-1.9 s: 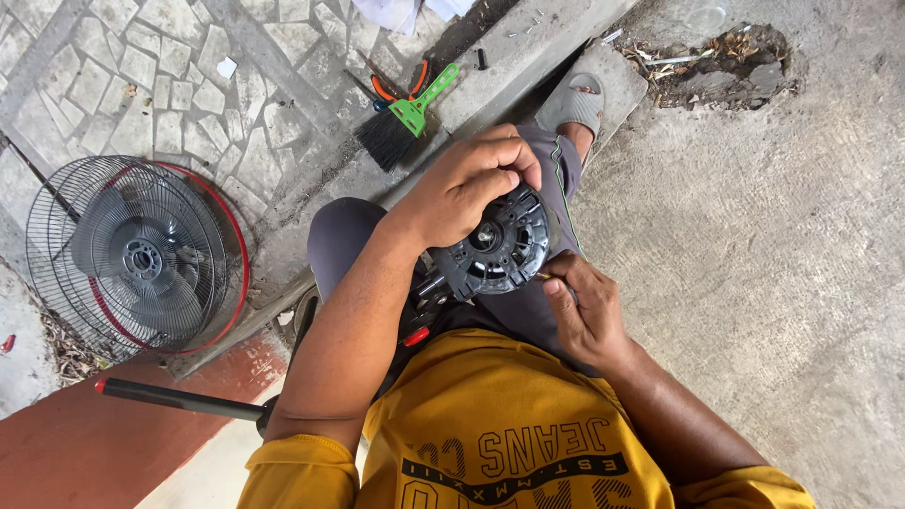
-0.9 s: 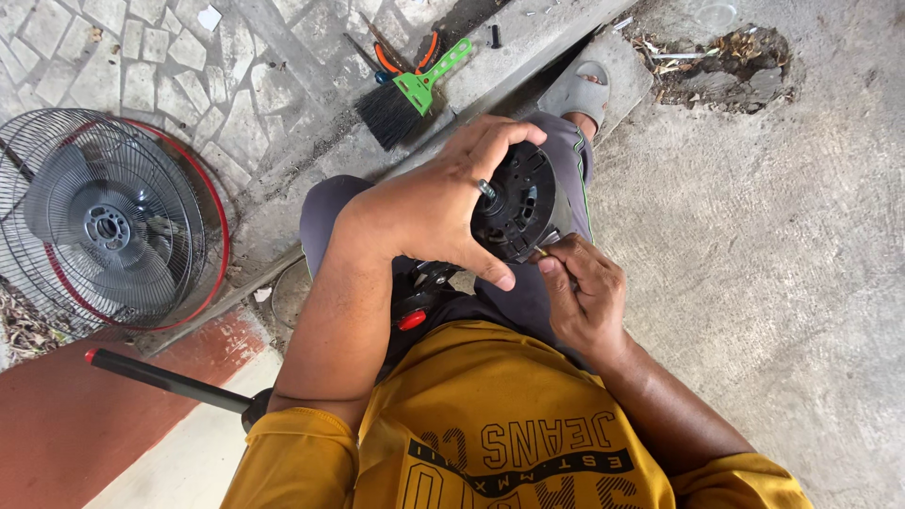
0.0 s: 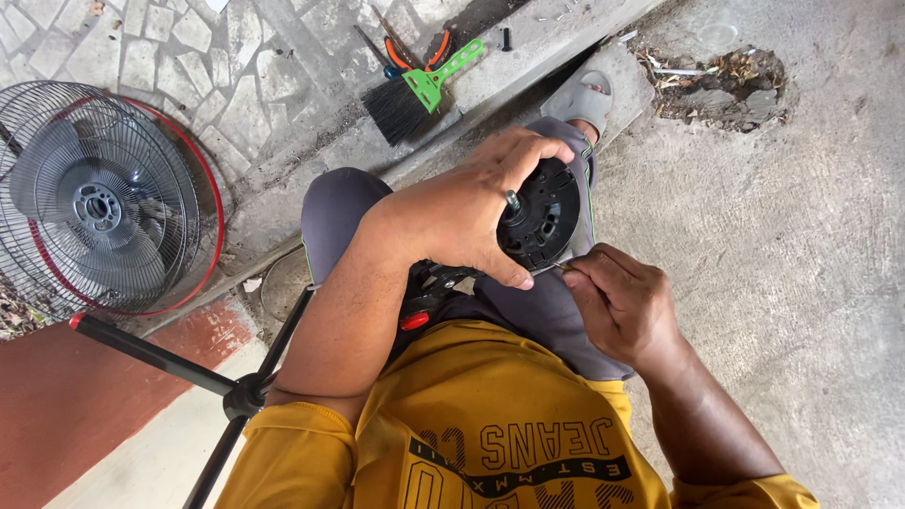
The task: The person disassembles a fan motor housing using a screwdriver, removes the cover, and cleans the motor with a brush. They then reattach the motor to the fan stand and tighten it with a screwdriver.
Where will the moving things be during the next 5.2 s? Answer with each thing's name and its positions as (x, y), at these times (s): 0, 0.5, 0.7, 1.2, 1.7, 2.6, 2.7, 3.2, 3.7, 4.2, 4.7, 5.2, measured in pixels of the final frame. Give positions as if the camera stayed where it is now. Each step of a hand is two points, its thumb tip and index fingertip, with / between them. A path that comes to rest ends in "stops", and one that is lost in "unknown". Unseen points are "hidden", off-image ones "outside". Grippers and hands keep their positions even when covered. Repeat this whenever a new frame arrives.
black fan motor housing on its stand: (536, 216) (539, 222) (538, 223) (538, 225) (525, 224) (521, 214) (521, 214) (523, 212) (530, 214) (530, 212) (527, 212) (515, 204)
thin yellow screwdriver with red cap: (581, 276) (580, 277) (583, 275) (584, 279) (607, 258) (603, 281) (602, 278) (603, 273) (645, 274) (634, 264) (639, 233) (633, 222)
left hand: (521, 287)/(568, 154) (520, 292)/(570, 162) (522, 291)/(571, 164) (521, 293)/(571, 165) (526, 288)/(539, 144) (527, 275)/(533, 150) (527, 272)/(532, 148) (528, 272)/(530, 146) (535, 273)/(544, 153) (550, 270)/(545, 156) (530, 271)/(542, 153) (536, 261)/(500, 193)
right hand: (572, 273)/(573, 272) (560, 268)/(567, 266) (580, 277)/(586, 275) (569, 265)/(573, 266) (600, 248)/(594, 256) (586, 282)/(580, 262) (575, 273)/(577, 263) (566, 277)/(572, 261) (607, 284)/(600, 284) (604, 292)/(602, 297) (584, 264)/(605, 256) (573, 243)/(586, 233)

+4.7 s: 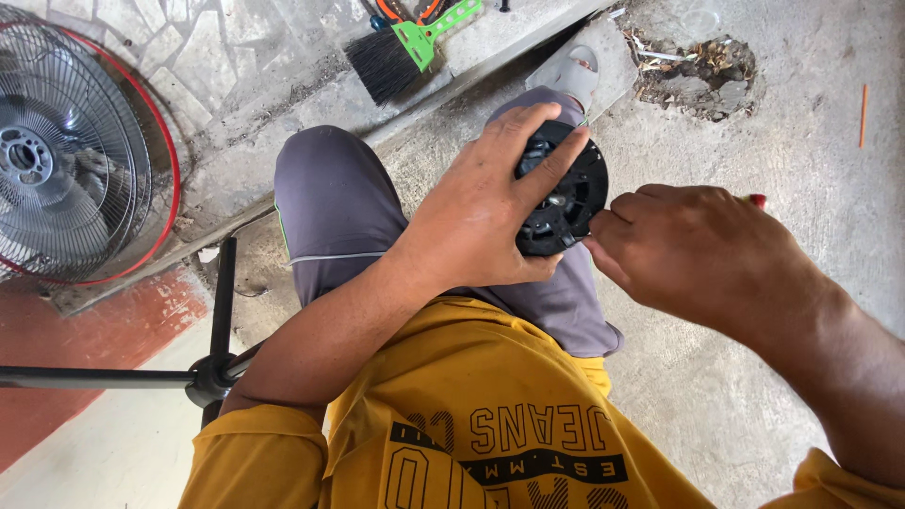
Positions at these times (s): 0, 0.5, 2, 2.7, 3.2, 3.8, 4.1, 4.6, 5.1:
black fan motor housing on its stand: (560, 191) (546, 183) (559, 161) stops
thin yellow screwdriver with red cap: (665, 222) (659, 210) (675, 207) (674, 208) (670, 214) (664, 217) (660, 212) (653, 221) (635, 231)
left hand: (551, 253)/(589, 130) (558, 243)/(536, 168) (557, 221)/(552, 198) (563, 218)/(552, 197) (565, 219)/(553, 198) (566, 220)/(551, 192) (572, 224)/(552, 191) (567, 214)/(551, 188) (561, 219)/(563, 186)
right hand: (605, 250)/(628, 243) (597, 227)/(611, 219) (653, 216)/(656, 219) (640, 218)/(637, 214) (652, 234)/(640, 225) (640, 243)/(650, 245) (624, 236)/(639, 232) (602, 223)/(638, 237) (583, 224)/(600, 218)

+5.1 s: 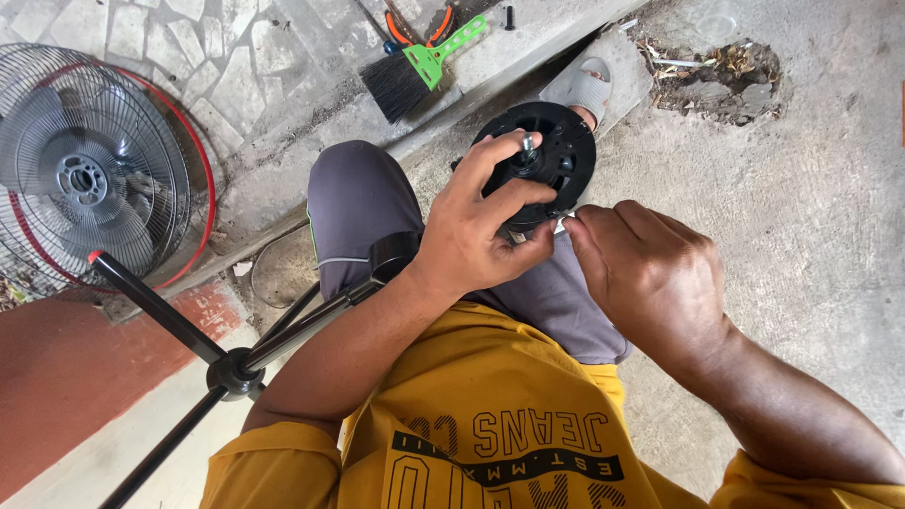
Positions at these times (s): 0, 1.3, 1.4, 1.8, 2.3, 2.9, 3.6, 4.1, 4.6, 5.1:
black fan motor housing on its stand: (536, 167) (531, 166) (530, 168) (535, 171) (536, 172) (532, 174) (524, 173) (532, 179) (550, 183) (543, 205)
thin yellow screwdriver with red cap: (622, 233) (634, 157) (619, 158) (636, 187) (641, 196) (633, 219) (578, 239) (597, 242) (624, 255) (624, 231)
left hand: (549, 224)/(546, 193) (552, 237)/(546, 200) (553, 236)/(544, 198) (549, 234)/(545, 203) (549, 236)/(543, 213) (544, 236)/(543, 213) (541, 238)/(533, 212) (549, 245)/(538, 222) (563, 247)/(559, 226) (548, 299)/(488, 161)
right hand: (570, 229)/(587, 222) (610, 196)/(626, 211) (608, 191)/(626, 212) (605, 204)/(596, 206) (594, 211)/(595, 207) (605, 218)/(605, 214) (550, 233)/(562, 228) (570, 239)/(578, 236) (614, 255)/(620, 254) (591, 225)/(610, 167)

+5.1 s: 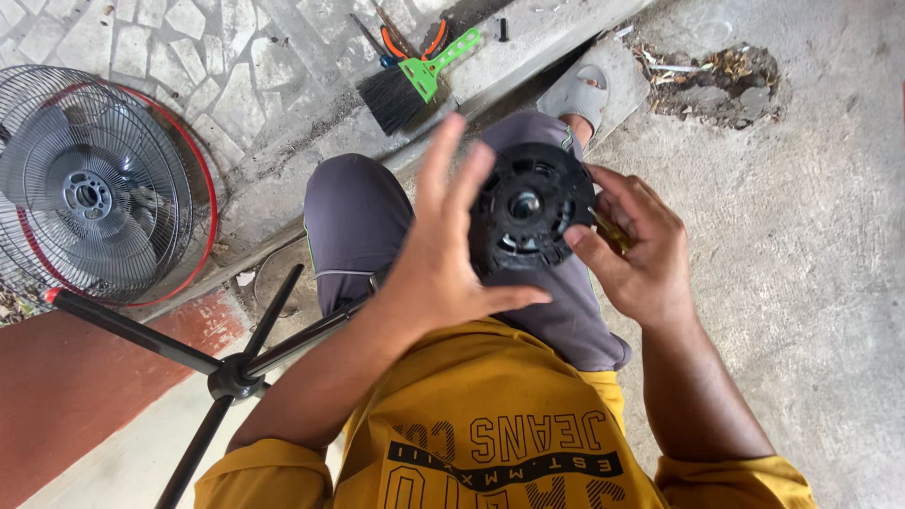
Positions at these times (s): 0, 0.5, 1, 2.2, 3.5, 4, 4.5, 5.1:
black fan motor housing on its stand: (530, 206) (541, 232) (530, 191) (537, 191) (531, 185) (524, 182) (513, 175) (521, 180)
thin yellow screwdriver with red cap: (609, 230) (630, 246) (628, 252) (573, 247) (548, 266) (551, 270) (516, 256) (588, 269)
left hand: (535, 297)/(468, 161) (528, 301)/(499, 171) (513, 266)/(475, 138) (518, 275)/(512, 161) (513, 262)/(503, 159) (505, 252)/(499, 183) (497, 246)/(486, 170) (504, 253)/(493, 174)
right hand: (577, 225)/(594, 168) (603, 229)/(609, 193) (629, 248)/(623, 242) (576, 262)/(568, 251) (552, 270)/(554, 257) (545, 268)/(553, 261) (511, 259)/(515, 253) (561, 249)/(576, 242)

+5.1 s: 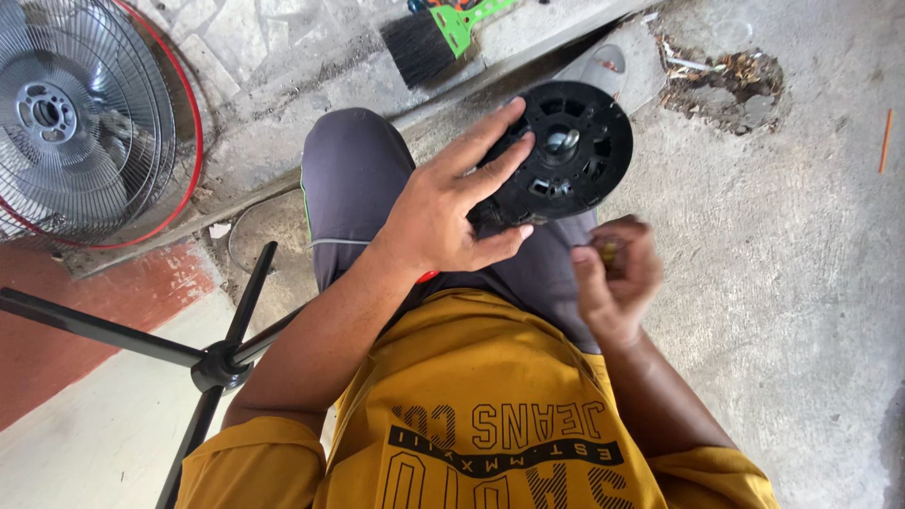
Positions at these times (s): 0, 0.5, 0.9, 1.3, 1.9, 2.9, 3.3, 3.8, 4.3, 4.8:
black fan motor housing on its stand: (561, 151) (560, 198) (572, 199) (570, 199) (549, 192) (538, 190) (546, 195) stops
thin yellow screwdriver with red cap: (607, 254) (659, 201) (684, 197) (700, 195) (684, 132) (551, 104) (553, 117) (592, 125) (604, 97) (562, 127)
left hand: (525, 227)/(536, 140) (533, 276)/(513, 128) (522, 205)/(526, 148) (491, 235)/(519, 146) (528, 262)/(498, 148) (519, 197)/(494, 170) (525, 202)/(501, 179) (518, 193)/(493, 169) (521, 197)/(496, 173) (525, 206)/(501, 182)
right hand: (583, 231)/(597, 225) (619, 181)/(621, 149) (634, 178)/(637, 151) (642, 187)/(646, 156) (684, 142)/(675, 133) (540, 147)/(557, 110) (520, 160)/(562, 126) (551, 150)/(593, 139) (552, 121)/(593, 107) (565, 160)/(567, 147)

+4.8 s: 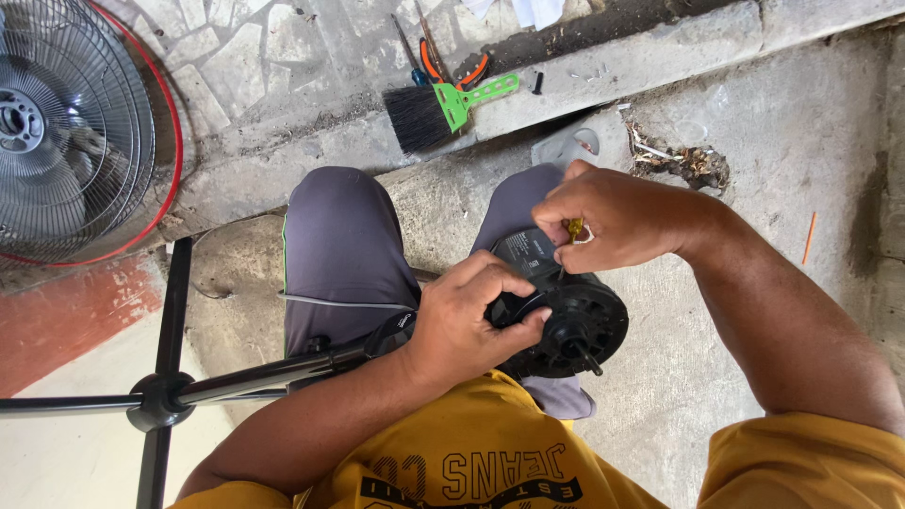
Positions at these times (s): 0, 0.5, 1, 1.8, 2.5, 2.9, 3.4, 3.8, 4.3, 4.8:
black fan motor housing on its stand: (561, 310) (562, 303) (561, 316) (563, 327) (563, 331) (559, 334) (549, 310) (553, 298) stops
thin yellow screwdriver with red cap: (574, 230) (601, 209) (588, 271) (507, 274) (512, 271) (534, 250) (593, 283) (591, 320) (597, 327) (582, 334)
left hand: (543, 314)/(523, 290) (534, 301)/(522, 276) (521, 348)/(502, 304) (521, 355)/(495, 316) (523, 360)/(510, 322) (522, 357)/(509, 321) (501, 342)/(506, 311) (506, 330)/(507, 305) stops
right hand: (573, 261)/(577, 250) (563, 227)/(583, 213) (565, 278)/(574, 264) (505, 294)/(500, 279) (513, 292)/(486, 275) (516, 279)/(505, 261) (579, 295)/(582, 284) (586, 341)/(570, 307) (570, 345)/(563, 310) (564, 342)/(562, 315)

